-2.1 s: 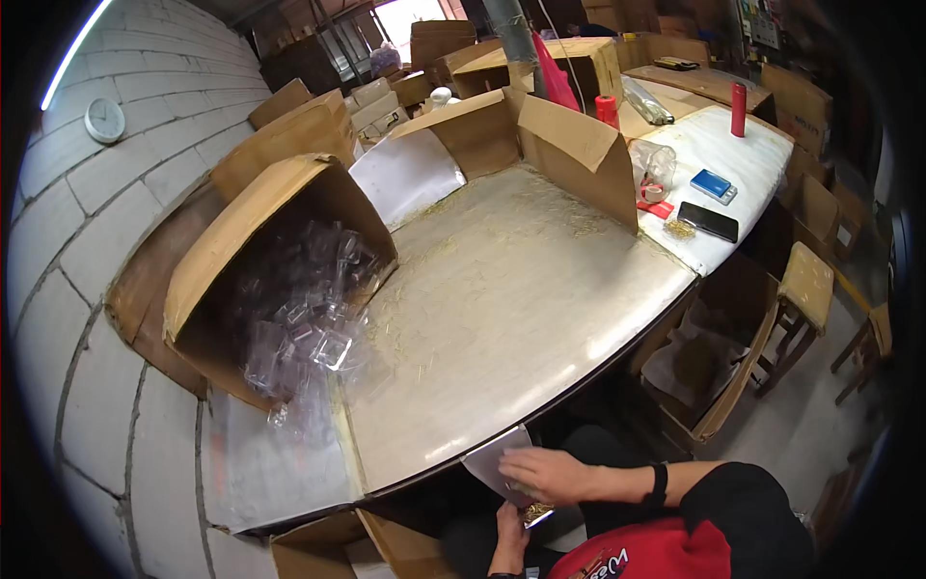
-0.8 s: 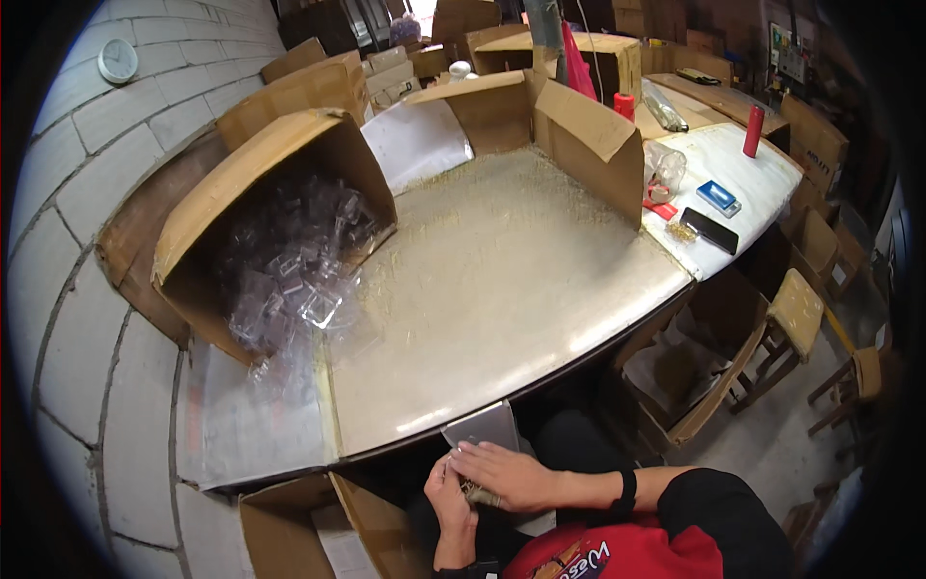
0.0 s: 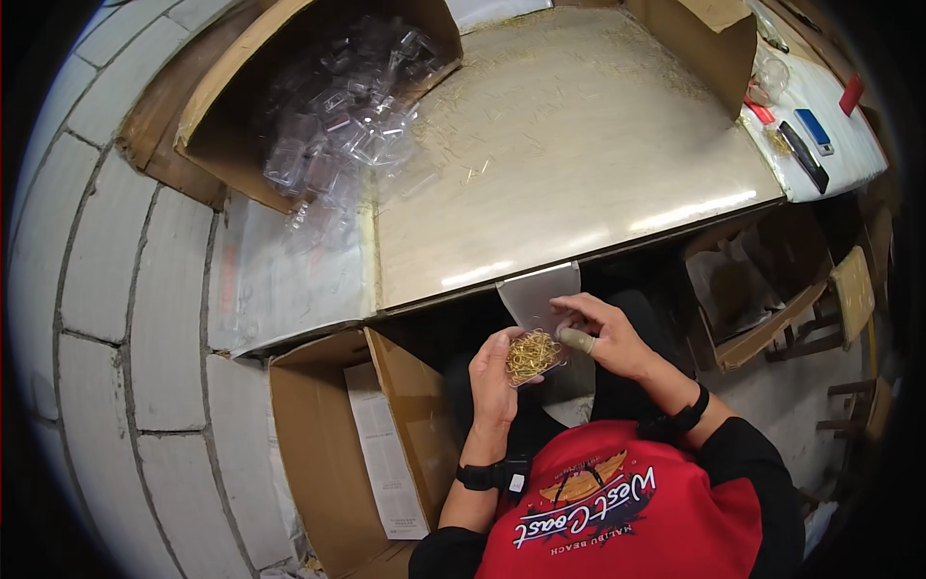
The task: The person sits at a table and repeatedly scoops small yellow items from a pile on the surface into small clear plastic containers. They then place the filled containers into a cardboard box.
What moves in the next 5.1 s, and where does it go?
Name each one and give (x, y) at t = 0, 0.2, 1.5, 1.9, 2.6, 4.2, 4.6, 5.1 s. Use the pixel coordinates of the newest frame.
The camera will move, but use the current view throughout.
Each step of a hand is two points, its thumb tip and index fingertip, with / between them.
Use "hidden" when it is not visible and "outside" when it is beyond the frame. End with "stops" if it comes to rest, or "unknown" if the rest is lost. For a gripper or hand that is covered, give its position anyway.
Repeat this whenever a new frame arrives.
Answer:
small clear plastic container: (532, 356) (541, 358) (549, 360) (538, 361) (480, 379) (549, 399) (532, 381) (309, 335)
left hand: (498, 335)/(522, 331) (514, 336)/(532, 333) (527, 335)/(542, 332) (513, 335)/(533, 338) (451, 362)/(472, 364) (536, 374)/(551, 377) (505, 355)/(528, 354) (275, 334)/(293, 324)
right hand: (562, 340)/(553, 305) (560, 336)/(549, 312) (564, 349)/(553, 315) (577, 331)/(573, 296) (668, 129)/(676, 113) (599, 360)/(591, 348) (560, 351)/(551, 332) (591, 313)/(582, 291)

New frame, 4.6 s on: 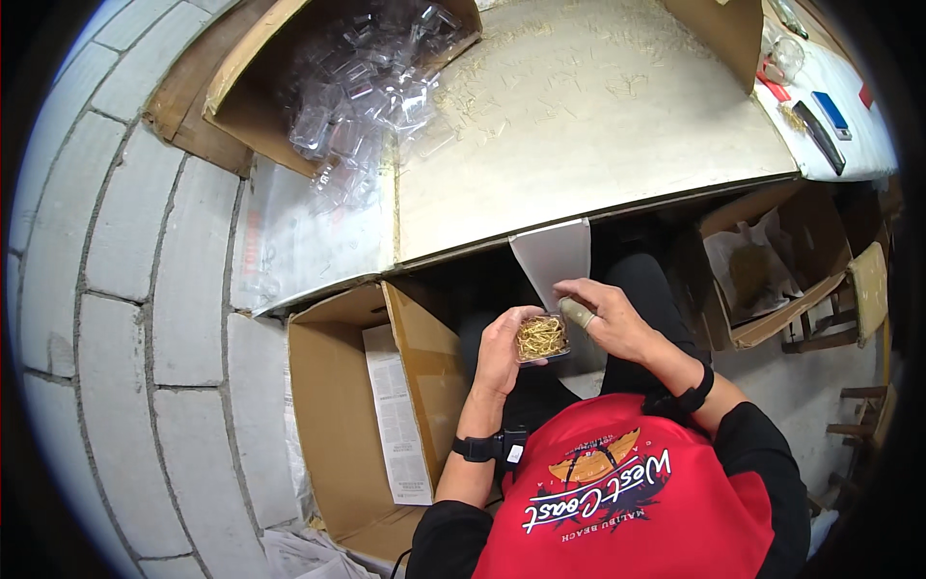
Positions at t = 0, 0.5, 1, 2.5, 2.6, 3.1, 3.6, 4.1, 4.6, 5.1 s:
small clear plastic container: (541, 339) (326, 285) (381, 352) hidden hidden hidden hidden hidden hidden hidden
small clear plastic container: hidden hidden hidden (441, 151) (441, 151) (441, 151) (459, 233) (563, 342) (576, 336) (565, 353)
left hand: (515, 310)/(538, 312) (293, 283)/(311, 274) (374, 357)/(374, 353) (341, 250)/(346, 248) (357, 234)/(361, 230) (425, 158)/(414, 158) (460, 223)/(449, 209) (539, 317)/(558, 317) (547, 309)/(571, 310) (549, 330)/(565, 333)
right hand: (569, 307)/(560, 288) (601, 272)/(592, 250) (633, 205)/(627, 180) (510, 62)/(527, 45) (497, 75)/(513, 54) (553, 164)/(541, 137) (543, 175)/(537, 146) (506, 201)/(501, 173) (583, 263)/(572, 237) (593, 341)/(581, 321)

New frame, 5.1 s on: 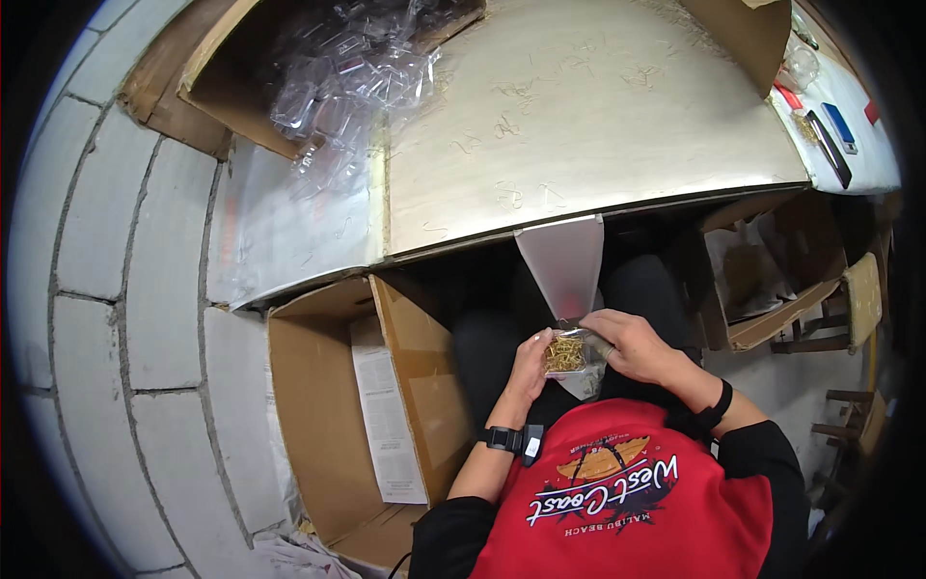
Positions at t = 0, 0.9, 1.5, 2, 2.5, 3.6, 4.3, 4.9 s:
small clear plastic container: (566, 353) (531, 353) (544, 338) (569, 330) (560, 356) (565, 329) (557, 325) (557, 321)
left hand: (548, 329)/(565, 331) (517, 333)/(527, 330) (534, 325)/(538, 320) (543, 297)/(563, 300) (548, 329)/(562, 334) (538, 297)/(558, 300) (538, 300)/(553, 293) (531, 298)/(547, 292)
right hand: (599, 344)/(587, 323) (490, 267)/(480, 236) (527, 168)/(517, 151) (536, 258)/(522, 228) (628, 319)/(620, 299) (587, 328)/(577, 289) (585, 322)/(563, 289) (563, 349)/(558, 288)

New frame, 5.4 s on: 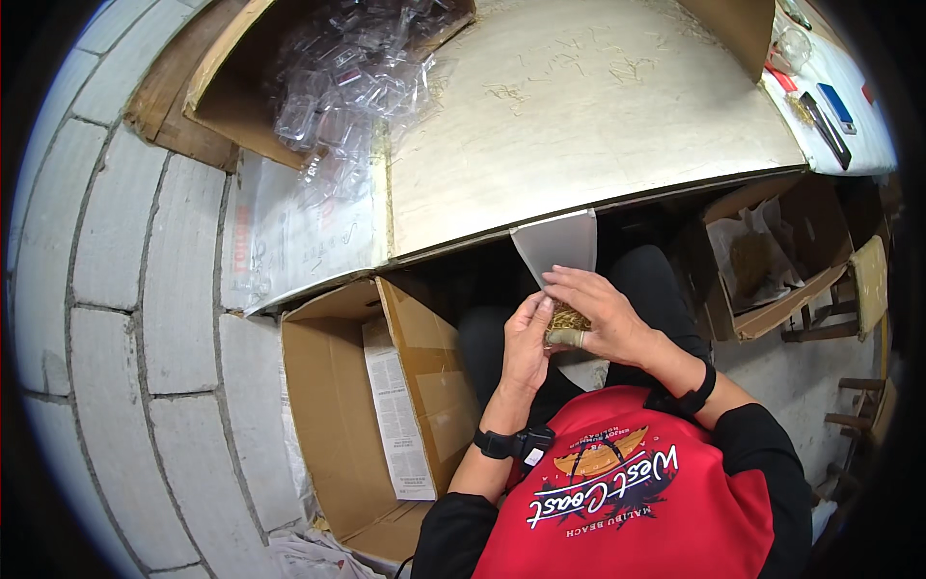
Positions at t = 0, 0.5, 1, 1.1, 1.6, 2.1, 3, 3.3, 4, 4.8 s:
small clear plastic container: (566, 318) (552, 301) (549, 309) (547, 309) (548, 313) (443, 281) (387, 355) hidden hidden hidden
left hand: (541, 298)/(556, 290) (546, 307)/(542, 282) (562, 320)/(548, 284) (560, 320)/(545, 284) (516, 294)/(544, 278) (387, 269)/(425, 256) (397, 360)/(395, 361) (393, 384)/(394, 380) (283, 340)/(283, 337) (321, 199)/(308, 188)
right hand: (559, 338)/(549, 286) (596, 311)/(592, 258) (577, 337)/(561, 298) (577, 337)/(561, 298) (571, 343)/(548, 300) (596, 264)/(587, 223) (594, 225)/(567, 201) (583, 186)/(561, 158) outside (686, 51)/(692, 44)

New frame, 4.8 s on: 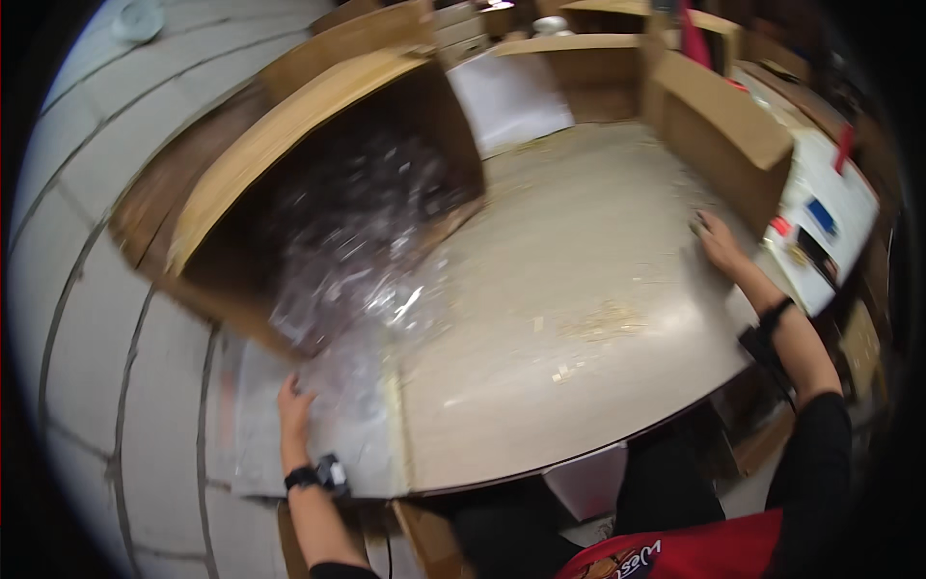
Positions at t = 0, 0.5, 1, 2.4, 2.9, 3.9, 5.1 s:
small clear plastic container: hidden hidden (308, 399) (598, 520) (596, 510) (585, 518) (582, 518)
left hand: (313, 391)/(296, 372) (326, 388)/(309, 380) (305, 393)/(295, 400) (565, 497)/(585, 486) (567, 496)/(591, 483) (572, 509)/(579, 499) (564, 507)/(573, 501)
right hand: (692, 227)/(695, 213) (553, 348)/(541, 306) (580, 359)/(564, 333) (554, 438)/(552, 405) (613, 487)/(597, 468) (566, 387)/(551, 378) (554, 427)/(538, 400)

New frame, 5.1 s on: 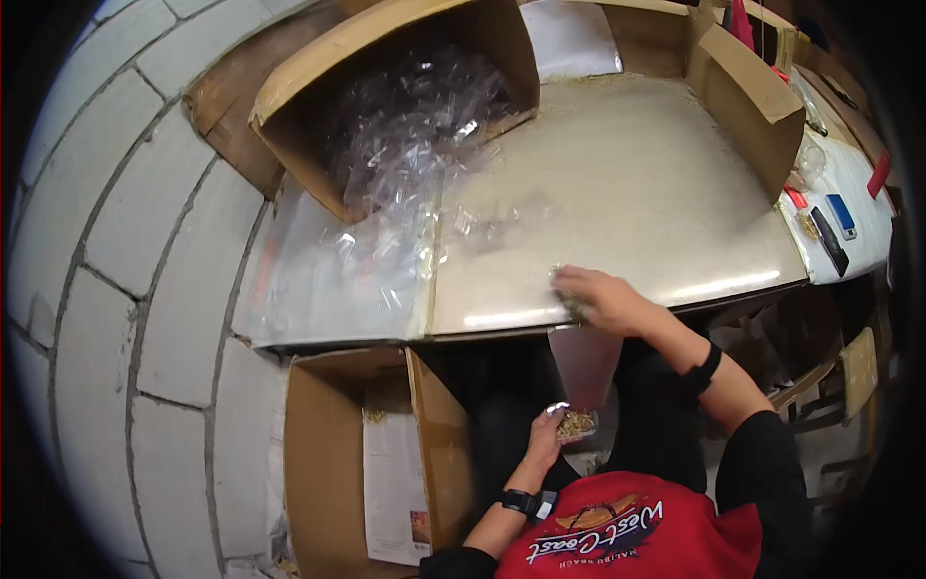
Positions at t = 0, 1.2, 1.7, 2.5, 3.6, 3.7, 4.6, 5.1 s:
small clear plastic container: (576, 424) (581, 434) (578, 414) (575, 398) (572, 396) (572, 396) (555, 391) (524, 401)
left hand: (562, 406)/(571, 404) (563, 398)/(584, 408) (554, 378)/(573, 378) (558, 383)/(565, 378) (547, 384)/(560, 378) (548, 384)/(561, 379) (525, 369)/(551, 364) (504, 389)/(517, 384)
right hand: (568, 295)/(558, 271) (585, 408)/(579, 397) (589, 421)/(581, 397) (602, 376)/(594, 371) (578, 416)/(592, 363) (578, 415)/(592, 364) (576, 412)/(568, 376) (604, 277)/(592, 263)

